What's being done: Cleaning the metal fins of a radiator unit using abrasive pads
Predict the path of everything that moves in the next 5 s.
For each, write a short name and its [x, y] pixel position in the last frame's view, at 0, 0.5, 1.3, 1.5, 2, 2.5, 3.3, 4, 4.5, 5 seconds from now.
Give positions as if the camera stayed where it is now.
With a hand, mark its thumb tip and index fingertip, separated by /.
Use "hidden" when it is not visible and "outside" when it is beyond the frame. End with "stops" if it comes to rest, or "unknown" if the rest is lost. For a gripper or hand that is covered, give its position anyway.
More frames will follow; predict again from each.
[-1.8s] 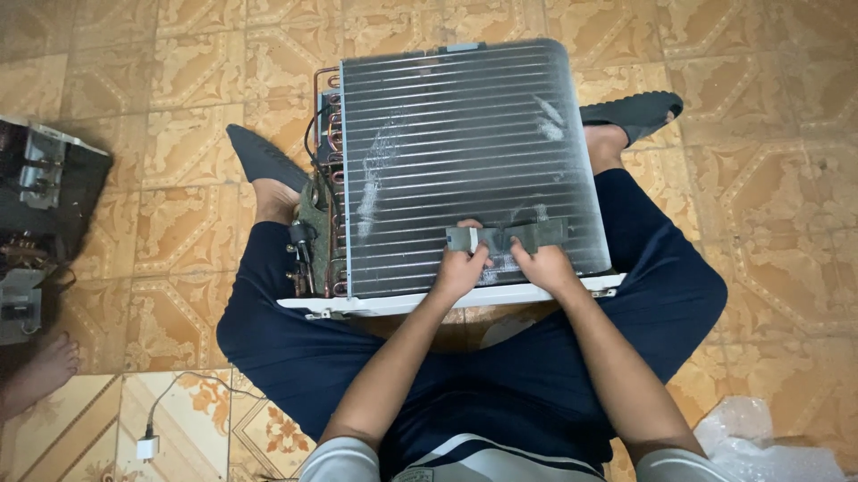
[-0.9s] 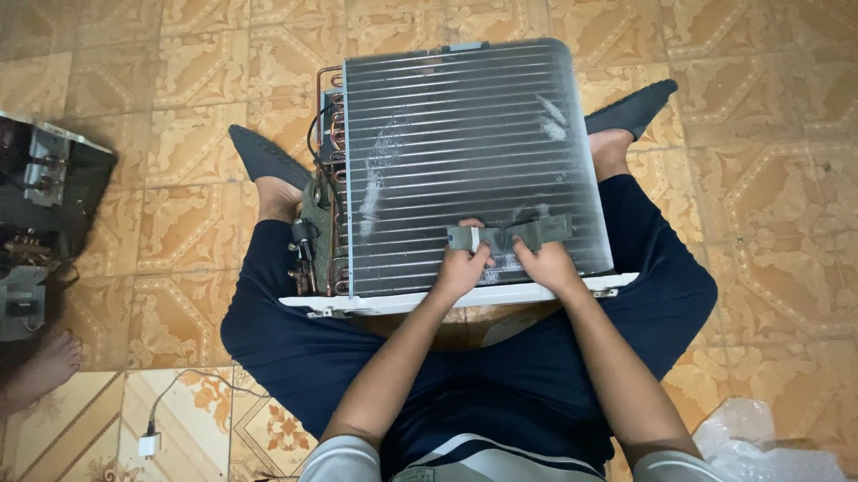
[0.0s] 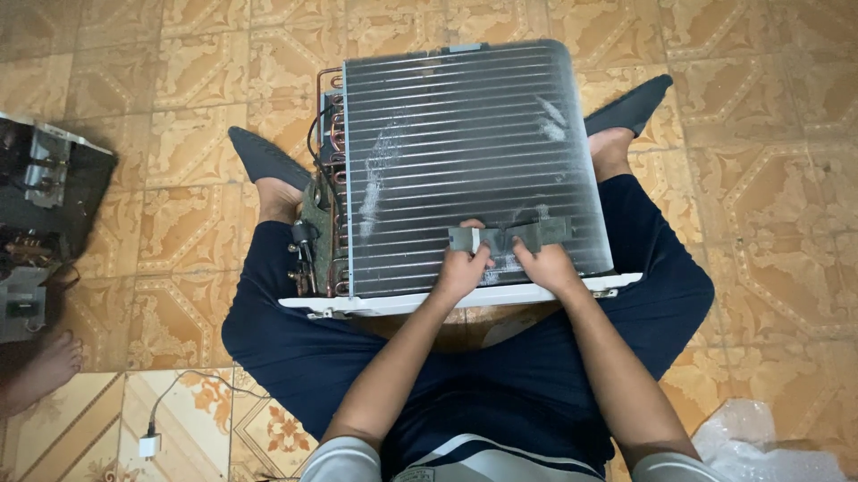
left hand: [485, 245]/[483, 228] [487, 245]/[486, 228] [480, 241]/[478, 226] [482, 243]/[481, 227] [485, 245]/[485, 228] [491, 249]/[489, 235] [491, 250]/[490, 234] [497, 249]/[497, 243] [484, 243]/[485, 227] [473, 236]/[474, 225]

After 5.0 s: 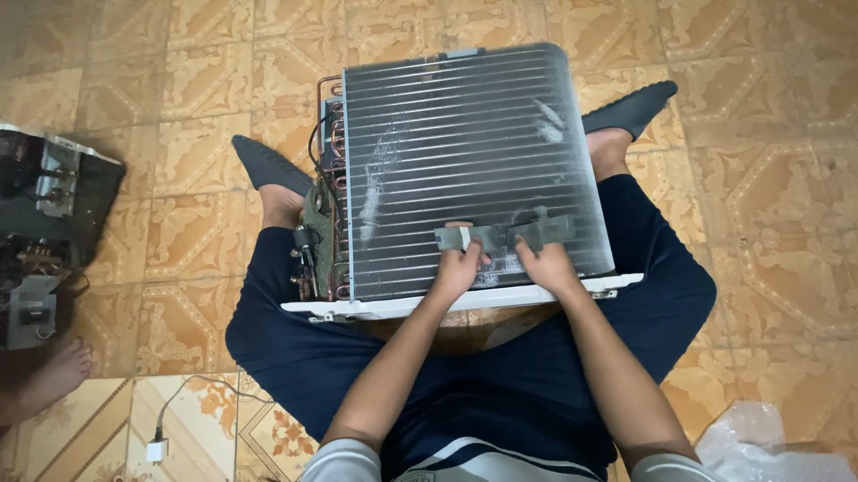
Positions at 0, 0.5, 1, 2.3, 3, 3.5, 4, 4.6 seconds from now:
left hand: [474, 240]/[475, 229] [489, 248]/[487, 232] [489, 251]/[487, 235] [485, 244]/[491, 246] [487, 248]/[487, 234] [489, 249]/[490, 239] [495, 251]/[494, 239] [499, 248]/[499, 263]

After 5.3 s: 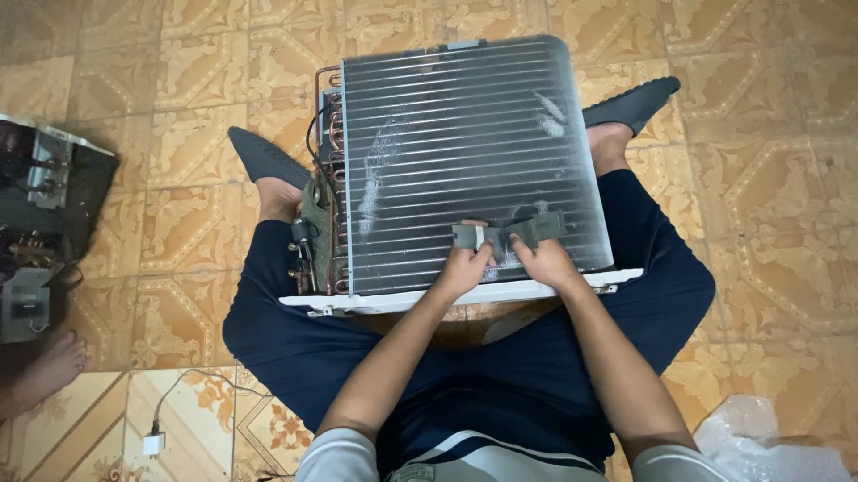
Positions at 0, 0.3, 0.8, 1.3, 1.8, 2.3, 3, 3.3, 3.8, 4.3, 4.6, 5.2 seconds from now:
left hand: [489, 244]/[490, 225] [476, 236]/[473, 220] [485, 240]/[485, 224] [490, 243]/[490, 229] [482, 229]/[491, 253] [483, 242]/[483, 225] [485, 240]/[484, 226] [486, 241]/[485, 227] [480, 228]/[491, 250] [484, 240]/[482, 225] stops

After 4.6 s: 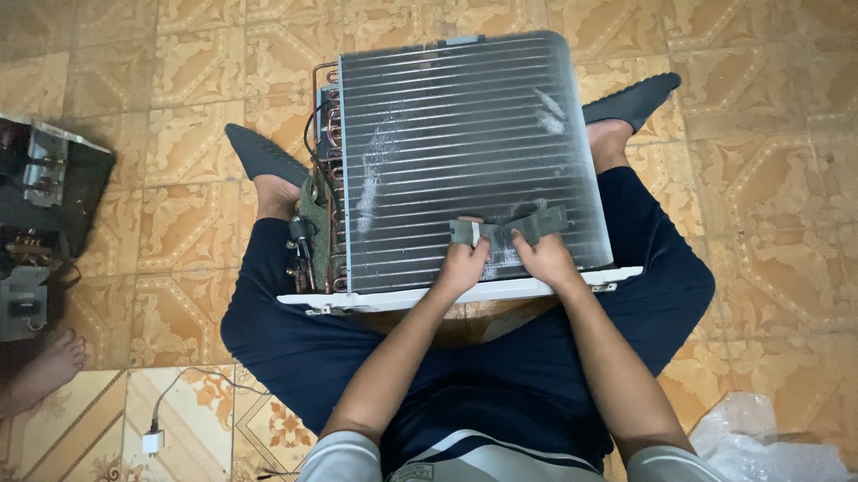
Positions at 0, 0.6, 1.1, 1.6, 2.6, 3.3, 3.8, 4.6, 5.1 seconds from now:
left hand: [487, 239]/[486, 224] [486, 243]/[484, 225] [488, 243]/[485, 225] [484, 224]/[489, 248] [487, 240]/[486, 224] stops
right hand: [515, 238]/[516, 231] [517, 239]/[517, 239] [512, 240]/[516, 233] [520, 241]/[520, 262] [518, 240]/[518, 242] [511, 240]/[518, 234] [514, 242]/[515, 237] [515, 237]/[519, 246] [517, 241]/[518, 232]

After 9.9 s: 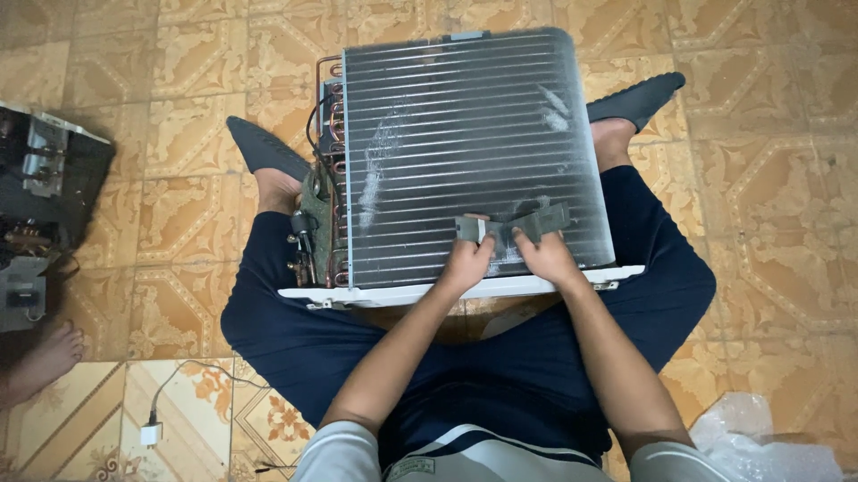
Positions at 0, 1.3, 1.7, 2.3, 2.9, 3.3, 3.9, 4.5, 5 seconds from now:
left hand: [490, 236]/[492, 222] [491, 238]/[488, 220] [490, 240]/[488, 224] [490, 238]/[489, 222] [491, 231]/[497, 249] [488, 238]/[487, 221] [491, 243]/[487, 224] [496, 239]/[492, 221] [498, 241]/[499, 229]
right hand: [516, 238]/[515, 228] [520, 239]/[519, 234] [521, 239]/[519, 233] [519, 237]/[517, 233] [517, 234]/[523, 250] [521, 239]/[517, 236] [515, 233]/[517, 239] [520, 248]/[523, 235] [516, 228]/[527, 261]

